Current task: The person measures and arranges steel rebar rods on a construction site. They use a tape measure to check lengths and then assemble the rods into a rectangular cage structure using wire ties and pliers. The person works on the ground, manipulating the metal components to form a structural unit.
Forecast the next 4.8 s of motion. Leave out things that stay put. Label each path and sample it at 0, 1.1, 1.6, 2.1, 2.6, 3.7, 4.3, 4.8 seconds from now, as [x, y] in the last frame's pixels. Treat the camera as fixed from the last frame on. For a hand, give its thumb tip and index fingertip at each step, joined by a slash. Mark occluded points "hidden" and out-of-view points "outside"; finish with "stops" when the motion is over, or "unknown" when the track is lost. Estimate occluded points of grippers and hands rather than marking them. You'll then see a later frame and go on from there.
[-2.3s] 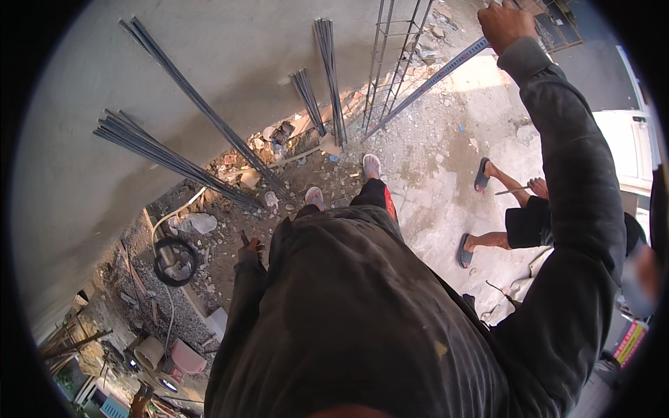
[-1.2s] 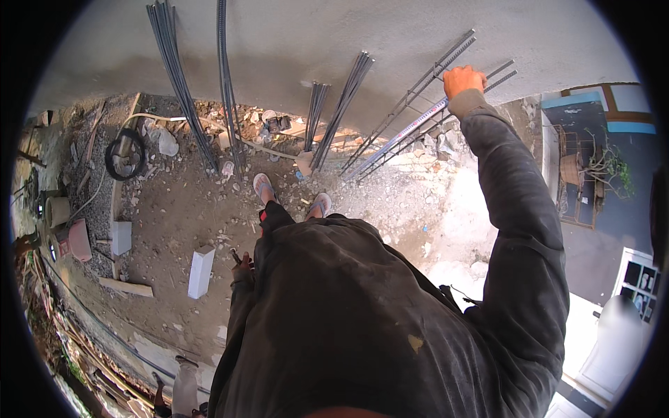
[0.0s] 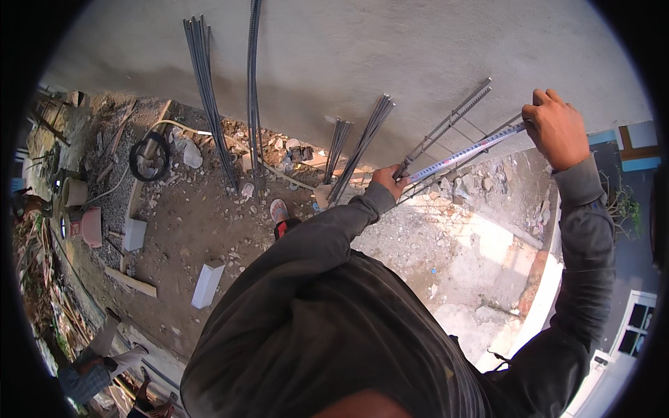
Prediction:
red tape measure: [470, 153] [469, 125] [463, 121] [461, 124] [454, 129] [407, 112] [400, 96] [399, 105]
black pliers: [400, 171] [257, 271] [258, 263] [264, 273] [262, 276] [269, 283] stops
left hand: [409, 180]/[404, 173] [268, 273]/[265, 276] [271, 265]/[268, 265] [274, 275]/[271, 275] [273, 276]/[272, 279] [280, 281]/[281, 285] stops
right hand: [533, 121]/[534, 123] [515, 73]/[515, 76] [513, 71]/[512, 72] [512, 67]/[510, 67] [512, 67]/[511, 66] [466, 40]/[467, 38] [458, 43]/[450, 32] [447, 19]/[449, 22]

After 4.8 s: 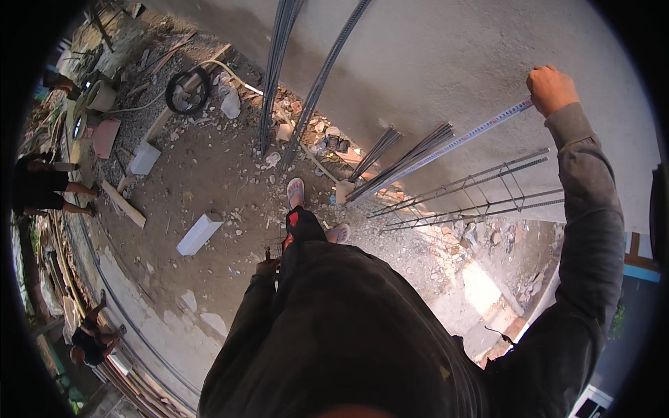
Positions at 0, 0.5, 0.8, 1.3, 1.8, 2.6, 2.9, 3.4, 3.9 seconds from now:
red tape measure: [465, 137] [392, 80] [337, 50] [331, 34] [315, 29] outside outside outside outside
black pliers: [268, 255] [264, 247] [244, 240] [207, 201] [264, 62] [317, 40] [319, 46] stops
left hand: [280, 258]/[279, 262] [275, 249]/[274, 253] [255, 241]/[253, 246] [217, 199]/[219, 205] [273, 70]/[272, 69] [325, 48]/[320, 46] [329, 52]/[325, 51] [329, 46]/[325, 47] [328, 45]/[324, 46]

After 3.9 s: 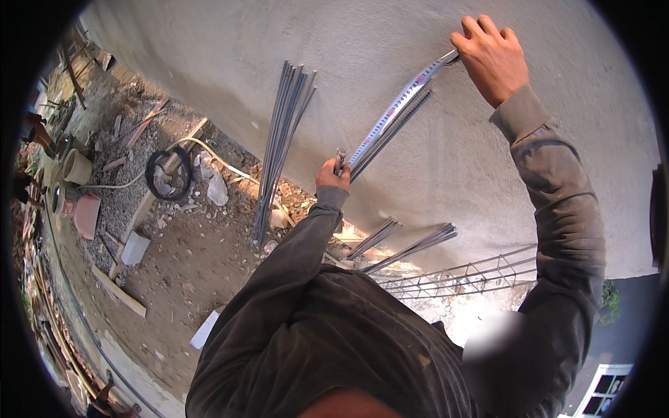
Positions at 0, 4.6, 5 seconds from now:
red tape measure: [397, 104] [496, 252] [475, 269]
black pliers: [340, 163] [272, 330] [270, 332]
left hand: [347, 166]/[342, 165] [283, 329]/[277, 337] [285, 330]/[279, 336]
right hand: [465, 44]/[468, 41] [566, 229]/[571, 222] unknown

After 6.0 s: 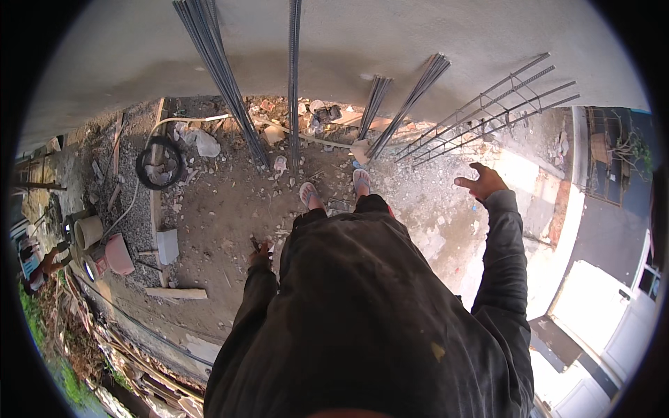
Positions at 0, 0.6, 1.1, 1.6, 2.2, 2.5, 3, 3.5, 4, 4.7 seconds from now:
red tape measure: [445, 154] [444, 214] [467, 213] [466, 262] [459, 260] hidden hidden hidden hidden [179, 139]
black pliers: [256, 246] [470, 157] [494, 202] [491, 252] [481, 251] [478, 250] [474, 216] [437, 174] [333, 148] [170, 143]
bundle of four rebar rods: [410, 102] [410, 102] [410, 102] [407, 70] [407, 110] [402, 115] [359, 148] [242, 290] [220, 315] [232, 295]
left hand: [265, 238]/[269, 249] [478, 162]/[477, 174] [476, 138]/[467, 137] [433, 73]/[419, 69] [437, 90]/[425, 95] [428, 94]/[418, 104] [381, 116]/[378, 151] [199, 329]/[224, 335] [199, 342]/[204, 337] [211, 318]/[212, 311]
right hand: [455, 183]/[467, 165] [435, 208]/[429, 195] [472, 202]/[466, 195] [474, 250]/[470, 250] [462, 254]/[458, 254] [458, 253]/[453, 253] [463, 226]/[460, 230] [434, 191]/[433, 194] [338, 176]/[342, 174] [167, 159]/[172, 155]

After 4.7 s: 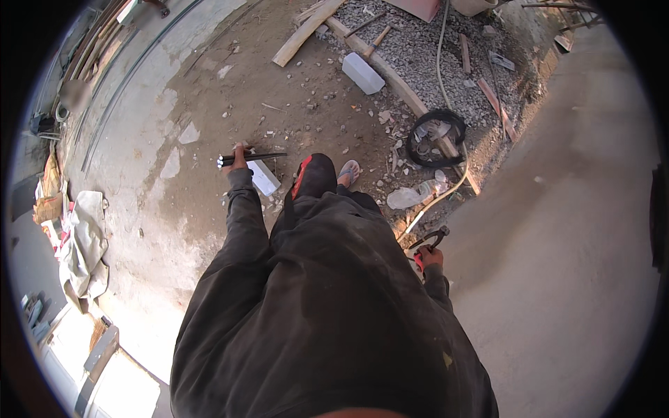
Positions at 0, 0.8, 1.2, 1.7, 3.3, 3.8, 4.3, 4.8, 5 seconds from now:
red tape measure: [420, 260] [456, 173] [471, 118] [469, 150] hidden [418, 80] stops
black pliers: [431, 239] [458, 155] [478, 103] [473, 121] hidden [404, 64] stops
bundle of four rebar rods: [251, 158] [254, 159] [268, 159] [250, 165] [268, 124] [297, 121] [314, 108] stops
left hand: [237, 144]/[245, 150] [224, 160]/[237, 161] [237, 160]/[249, 159] [232, 165]/[240, 166] [279, 115]/[286, 107] [269, 137]/[273, 129] [268, 142]/[269, 139] [269, 145]/[270, 141] [270, 147]/[272, 146]
right hand: [419, 245]/[417, 249] [451, 164]/[453, 169] [470, 114]/[472, 120] [469, 135]/[471, 143] [354, 62]/[357, 55] [344, 85]/[343, 81] [346, 87]/[340, 82] stops

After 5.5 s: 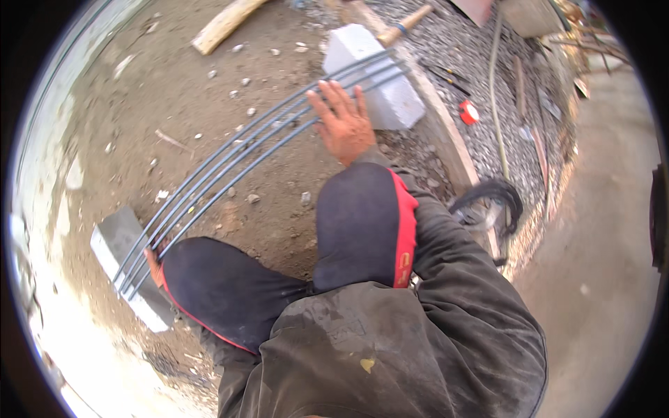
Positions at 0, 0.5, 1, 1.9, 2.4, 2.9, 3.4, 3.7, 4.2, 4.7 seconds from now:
bundle of four rebar rods: [235, 152] [248, 138] [190, 192] [166, 220] stops
bunch of rectangular steel stirrups: hidden hidden hidden [193, 377] [190, 374] [191, 378] [180, 373] [124, 359] [72, 302] [82, 195]
rectangular steel stirrup: hidden hidden hidden hidden hidden [192, 374] [181, 366] [126, 347] [84, 281] [197, 59]
left hand: [147, 250]/[157, 239] [141, 261]/[153, 248] [152, 258]/[173, 232] [200, 368]/[205, 373] [194, 365]/[201, 375] [196, 383]/[199, 378] [180, 376]/[181, 369] [129, 359]/[126, 345] [63, 284]/[75, 264] [69, 172]/[86, 150]
right hand: [318, 125]/[309, 93] [336, 138]/[341, 100] [300, 121]/[308, 64] [302, 52]/[301, 42] [307, 29]/[312, 13] [272, 42]/[283, 25] [217, 52]/[227, 37] [160, 101]/[153, 79] [61, 255]/[35, 241] outside

